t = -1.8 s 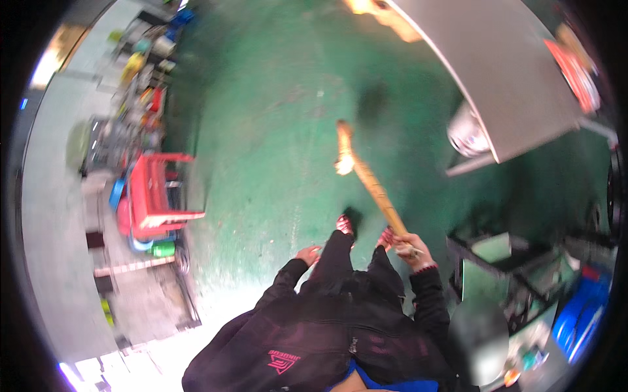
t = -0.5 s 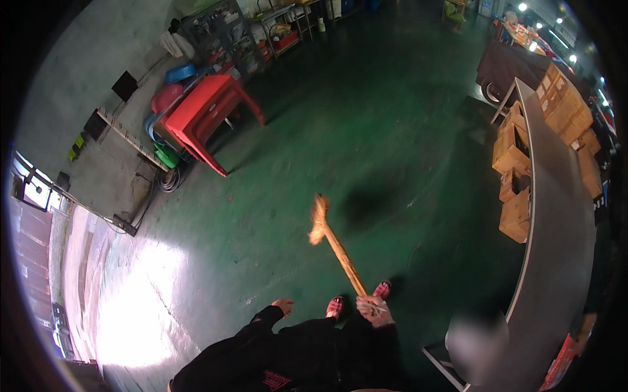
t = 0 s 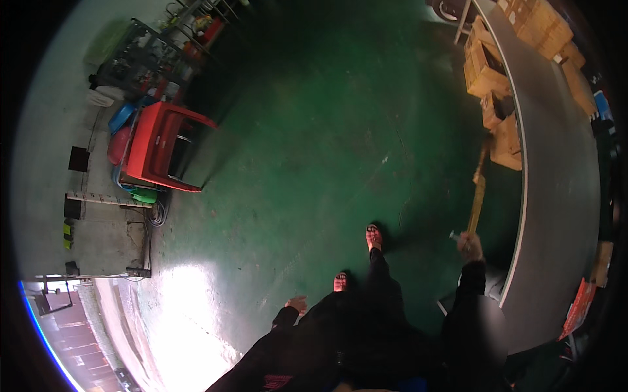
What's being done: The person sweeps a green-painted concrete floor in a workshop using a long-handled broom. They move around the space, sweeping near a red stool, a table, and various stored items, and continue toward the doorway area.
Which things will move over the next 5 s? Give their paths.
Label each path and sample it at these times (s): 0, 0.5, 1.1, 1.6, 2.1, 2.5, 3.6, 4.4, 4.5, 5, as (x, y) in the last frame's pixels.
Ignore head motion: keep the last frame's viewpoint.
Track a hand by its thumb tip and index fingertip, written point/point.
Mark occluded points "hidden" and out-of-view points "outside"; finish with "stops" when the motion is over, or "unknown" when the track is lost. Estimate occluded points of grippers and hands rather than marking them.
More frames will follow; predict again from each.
long-handled straw broom: (478, 194) (424, 161) (336, 127) (452, 67) (398, 49) (278, 87) (253, 52) (187, 120) (196, 99) (205, 136)
left hand: (305, 303)/(307, 298) (306, 301)/(306, 295) (307, 225)/(308, 219) (301, 186)/(301, 185) (331, 138)/(329, 138) (324, 192)/(323, 193) (259, 170)/(258, 171) (260, 163)/(262, 164) (252, 162)/(253, 163) (218, 146)/(226, 143)
right hand: (467, 233)/(465, 235) (407, 211)/(413, 210) (381, 177)/(379, 176) (453, 94)/(453, 96) (400, 76)/(402, 77) (312, 89)/(316, 87) (261, 59)/(262, 56) (215, 95)/(216, 98) (220, 81)/(222, 81) (216, 111)/(217, 110)

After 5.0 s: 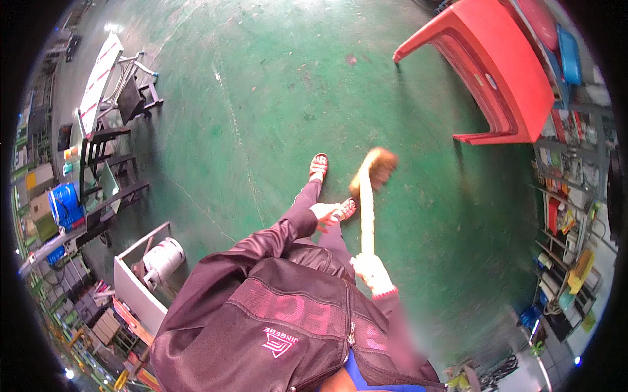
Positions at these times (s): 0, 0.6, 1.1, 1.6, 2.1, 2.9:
long-handled straw broom: (367, 201) (341, 109) (378, 150) (288, 42) (299, 164) (236, 200)
left hand: (339, 205)/(338, 210) (341, 178)/(339, 166) (366, 162)/(368, 166) (307, 98)/(303, 94) (288, 176)/(291, 177) (273, 236)/(276, 239)
right hand: (361, 261)/(361, 261) (315, 205)/(316, 204) (399, 249)/(398, 250) (393, 239)/(392, 236) (392, 208)/(392, 201) (454, 171)/(451, 166)

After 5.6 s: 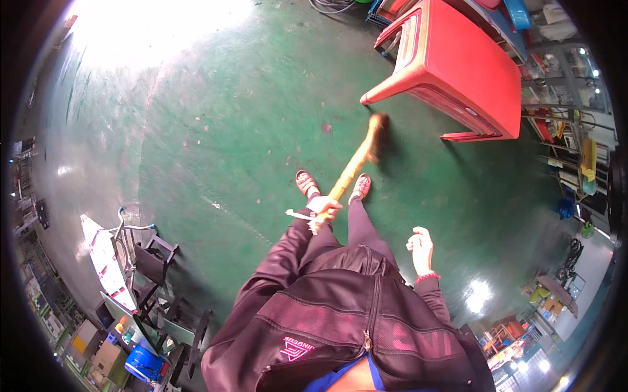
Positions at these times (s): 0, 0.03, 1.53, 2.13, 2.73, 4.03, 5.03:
long-handled straw broom: (353, 165) (344, 158) (431, 143) (420, 108) (406, 107) (366, 47) (351, 2)
left hand: (340, 208)/(337, 207) (332, 204)/(329, 201) (410, 206)/(407, 193) (337, 241)/(321, 226) (332, 238)/(317, 223) (279, 217)/(279, 211) (244, 163)/(245, 156)
right hand: (415, 239)/(414, 232) (412, 232)/(411, 224) (426, 181)/(430, 179) (415, 127)/(414, 129) (426, 182)/(429, 178) (353, 81)/(357, 84) (360, 42)/(359, 44)

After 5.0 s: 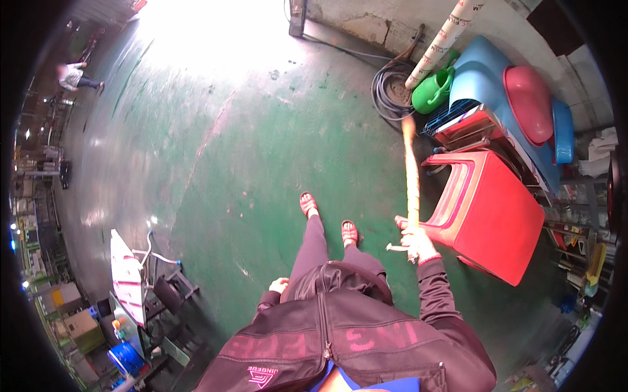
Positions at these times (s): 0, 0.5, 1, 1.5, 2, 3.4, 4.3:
long-handled straw broom: (412, 176) (325, 141) (301, 119) (403, 149) (390, 117) (311, 42) (310, 9)
left hand: (284, 283)/(287, 276) (254, 244)/(255, 236) (239, 237)/(240, 231) (241, 223)/(243, 218) (260, 169)/(263, 164) (241, 167)/(242, 163) (236, 143)/(238, 140)
right hand: (406, 229)/(405, 228) (316, 192)/(313, 196) (320, 190)/(321, 189) (377, 173)/(381, 176) (391, 175)/(397, 176) (302, 59)/(301, 62) (324, 28)/(325, 30)

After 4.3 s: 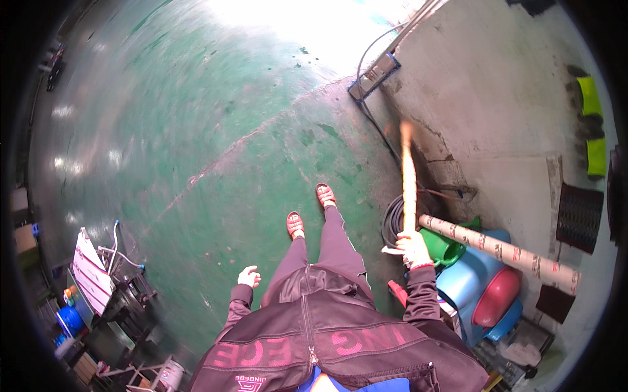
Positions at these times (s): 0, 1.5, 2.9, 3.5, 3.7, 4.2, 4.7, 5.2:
long-handled straw broom: (408, 176) (284, 100) (258, 227) (287, 350) (303, 349) (219, 263) (219, 320) (276, 362)
left hand: (254, 275)/(255, 267) (316, 299)/(311, 293) (314, 288)/(311, 281) (315, 322)/(321, 325) (319, 331)/(322, 335) (258, 263)/(261, 268) (265, 331)/(264, 329) (289, 350)/(291, 353)
right hand: (404, 233)/(403, 233) (319, 140)/(319, 143) (302, 231)/(304, 227) (298, 296)/(295, 292) (276, 200)/(273, 199) (340, 204)/(336, 202) (279, 193)/(274, 190) (275, 187)/(272, 184)

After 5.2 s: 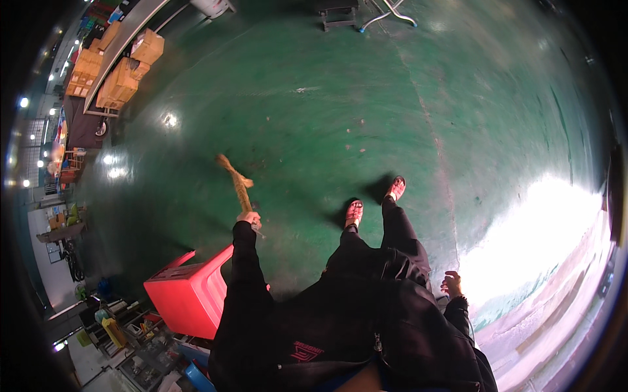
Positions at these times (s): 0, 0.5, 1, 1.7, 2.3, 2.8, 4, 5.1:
long-handled straw broom: (241, 191) (434, 137) (441, 95) (312, 62) (475, 81) (483, 84) (510, 185) (540, 160)
left hand: (259, 216)/(256, 218) (422, 182)/(418, 175) (413, 135)/(408, 141) (326, 74)/(317, 78) (476, 106)/(470, 110) (457, 103)/(453, 102) (491, 144)/(487, 144) (518, 124)/(517, 128)
right hand: (446, 279)/(446, 273) (457, 265)/(456, 261) (478, 242)/(477, 237) (483, 207)/(481, 204) (449, 238)/(448, 236) (458, 241)/(458, 239) (451, 215)/(451, 215) (447, 197)/(446, 199)

